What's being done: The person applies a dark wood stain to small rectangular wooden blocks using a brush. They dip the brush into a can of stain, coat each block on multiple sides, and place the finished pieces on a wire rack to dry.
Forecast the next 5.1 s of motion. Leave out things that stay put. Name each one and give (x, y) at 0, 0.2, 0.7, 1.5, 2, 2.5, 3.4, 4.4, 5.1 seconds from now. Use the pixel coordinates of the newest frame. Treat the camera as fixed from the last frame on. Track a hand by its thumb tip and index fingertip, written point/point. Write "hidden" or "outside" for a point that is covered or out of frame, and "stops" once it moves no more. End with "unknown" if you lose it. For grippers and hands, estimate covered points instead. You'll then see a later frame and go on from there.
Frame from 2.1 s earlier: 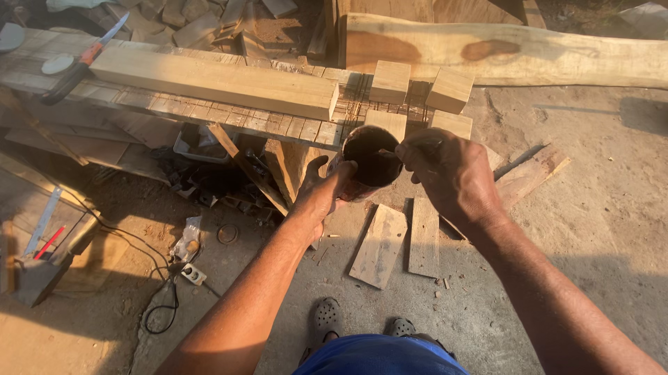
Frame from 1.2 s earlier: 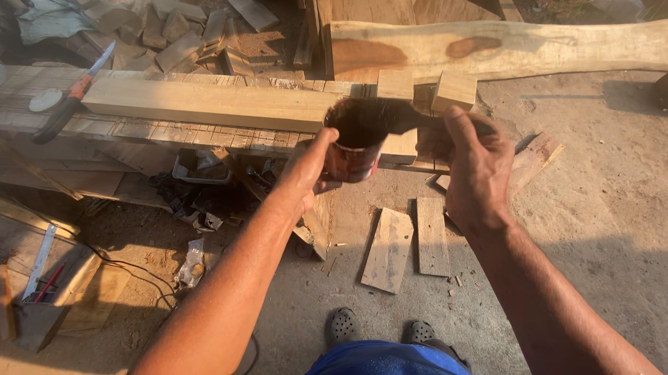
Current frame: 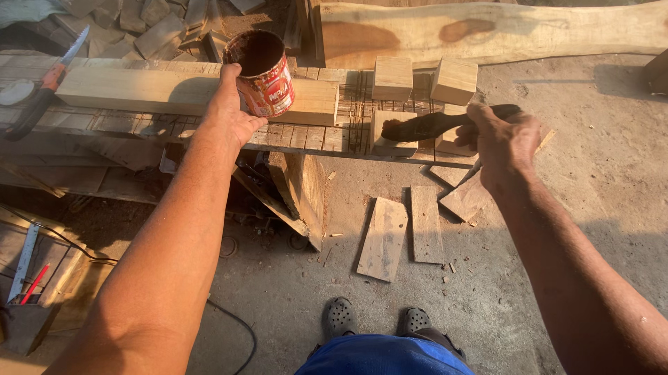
dark paintbrush: (449, 122) (453, 110) (446, 109) (441, 123) (449, 103) (455, 86) (456, 89) (481, 78) (472, 72)
small wooden block: (394, 133) (394, 133) (394, 133) (400, 138) (400, 121) (390, 122) (385, 111) (370, 110) (362, 105)
left hand: (237, 57)/(236, 84) (238, 55)/(236, 89) (227, 69)/(230, 103) (347, 151)/(371, 111) (355, 143)/(363, 102) (382, 154)/(367, 98) (390, 144)/(353, 74) (371, 146)/(349, 80) (372, 145)/(344, 80)
right hand: (474, 110)/(471, 116) (475, 100)/(471, 106) (467, 100)/(462, 108) (446, 113)/(452, 110) (458, 93)/(457, 95) (460, 75)/(460, 78) (463, 82)/(460, 82) (478, 70)/(480, 71) (469, 63)/(467, 66)

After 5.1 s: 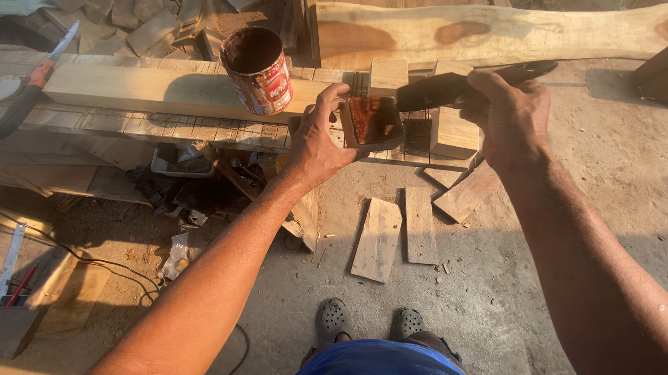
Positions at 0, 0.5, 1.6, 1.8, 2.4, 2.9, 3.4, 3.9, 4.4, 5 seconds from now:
dark paintbrush: (472, 84) (436, 101) (478, 88) (458, 92) (439, 103) (482, 90) (456, 101) (482, 108) (452, 122) (485, 112)
small wooden block: (372, 123) (371, 118) (354, 121) (355, 121) (345, 124) (349, 124) (355, 128) (364, 138) (365, 146) (378, 144)
left hand: (371, 152)/(345, 88) (367, 150)/(340, 84) (334, 150)/(338, 114) (332, 149)/(339, 117) (325, 146)/(333, 118) (331, 150)/(323, 111) (351, 140)/(324, 114) (354, 152)/(325, 125) (354, 157)/(331, 136) (366, 168)/(342, 97)
right hand: (469, 76)/(466, 78) (450, 92)/(451, 95) (484, 82)/(490, 90) (467, 83)/(473, 89) (460, 94)/(472, 101) (486, 86)/(486, 92) (466, 99)/(470, 100) (475, 100)/(481, 97) (463, 123)/(465, 119) (497, 110)/(495, 112)

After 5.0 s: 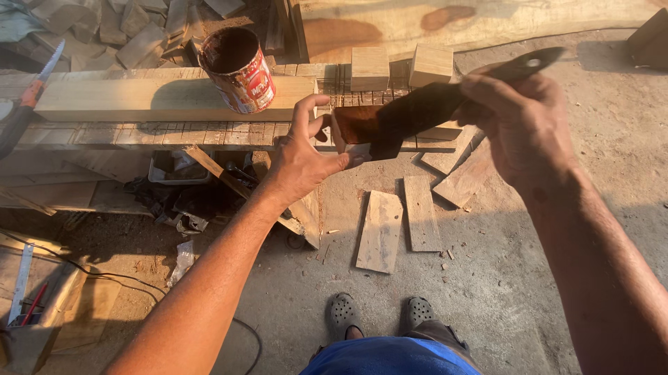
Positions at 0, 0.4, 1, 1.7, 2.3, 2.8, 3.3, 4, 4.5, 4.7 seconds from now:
dark paintbrush: (467, 91) (495, 73) (492, 64) (491, 51) (491, 47) (505, 69) (460, 77) (499, 50) (462, 59) (494, 45)
small wooden block: (366, 133) (365, 126) (369, 128) (370, 145) (368, 145) (364, 139) (378, 145) (358, 117) (360, 111) (330, 103)
left hand: (357, 158)/(327, 90) (356, 165)/(340, 94) (338, 158)/(360, 98) (339, 176)/(368, 116) (336, 183)/(363, 116) (335, 178)/(363, 110) (341, 185)/(377, 128) (355, 166)/(323, 68) (345, 142)/(302, 84) (314, 115)/(318, 122)
right hand: (478, 87)/(476, 90) (495, 60)/(494, 61) (496, 48)/(492, 56) (493, 30)/(487, 40) (486, 53)/(486, 45) (494, 74)/(494, 74) (464, 61)/(464, 65) (494, 39)/(490, 45) (467, 44)/(464, 52) (495, 41)/(499, 35)

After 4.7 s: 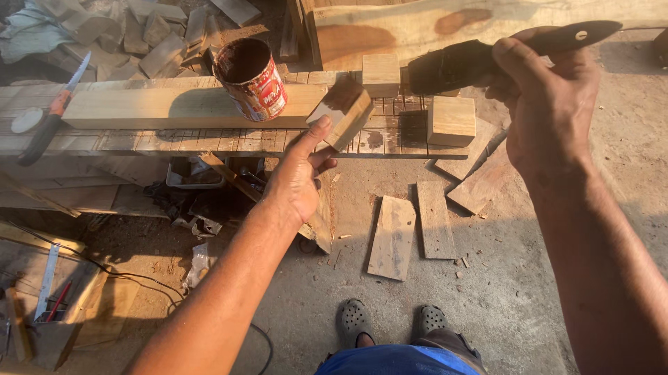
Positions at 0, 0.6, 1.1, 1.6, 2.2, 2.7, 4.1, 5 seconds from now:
dark paintbrush: (506, 54) (474, 48) (446, 80) (467, 44) (482, 52) (473, 65) (615, 131) (497, 129)
small wooden block: (340, 112) (357, 117) (343, 97) (348, 89) (342, 85) (340, 110) (439, 107) (446, 105)
left hand: (324, 125)/(329, 131) (325, 139)/(342, 136) (320, 117)/(338, 121) (323, 104)/(344, 115) (317, 103)/(343, 109) (316, 129)/(335, 128) (436, 104)/(400, 88) (439, 111)/(440, 87)
right hand: (508, 50)/(511, 44) (486, 46)/(487, 49) (447, 71)/(451, 74) (471, 47)/(473, 49) (468, 46)/(470, 45) (465, 48)/(460, 54) (612, 124)/(612, 122) (509, 129)/(504, 133)

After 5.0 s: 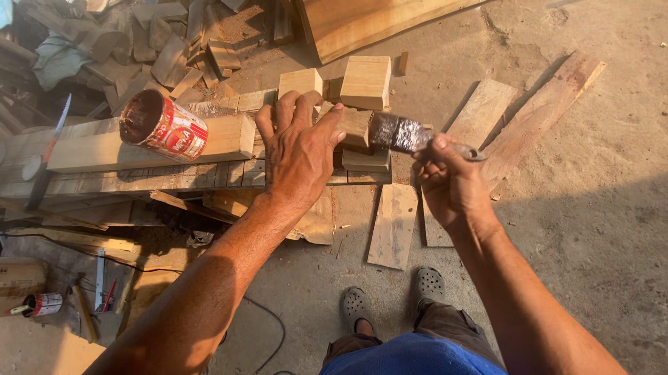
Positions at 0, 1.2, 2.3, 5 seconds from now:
dark paintbrush: (426, 141) (454, 133) (437, 177) hidden
small wooden block: (350, 127) (350, 127) (357, 132) (354, 111)
left hand: (342, 135)/(339, 107) (325, 127)/(337, 111) (339, 127)/(343, 121) (243, 249)/(239, 230)
right hand: (437, 141)/(436, 144) (443, 129)/(453, 126) (435, 168)/(445, 166) unknown

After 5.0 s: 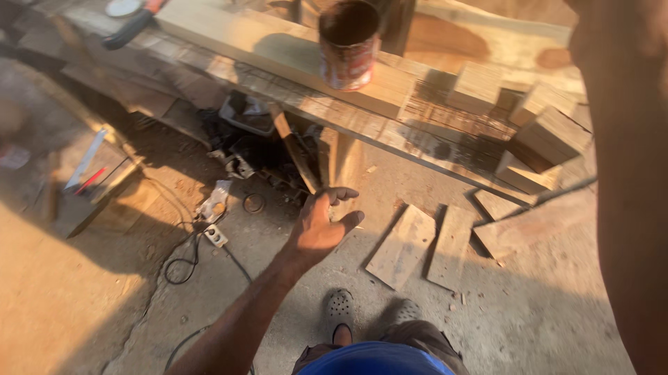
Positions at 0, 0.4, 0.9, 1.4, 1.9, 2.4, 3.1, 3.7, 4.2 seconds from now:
dark paintbrush: hidden outside outside outside outside outside (625, 291) (582, 288) (574, 240)
small wooden block: (551, 141) (551, 141) (557, 179) (561, 180) (557, 182) (565, 173) (551, 176) (549, 179) (544, 175)
left hand: (360, 217)/(353, 196) (474, 168)/(487, 127) (521, 182)/(546, 140) (524, 180)/(548, 149) (517, 177)/(545, 149) (538, 190)/(540, 150) (510, 160)/(548, 132) (511, 180)/(587, 164) (500, 176)/(560, 145)

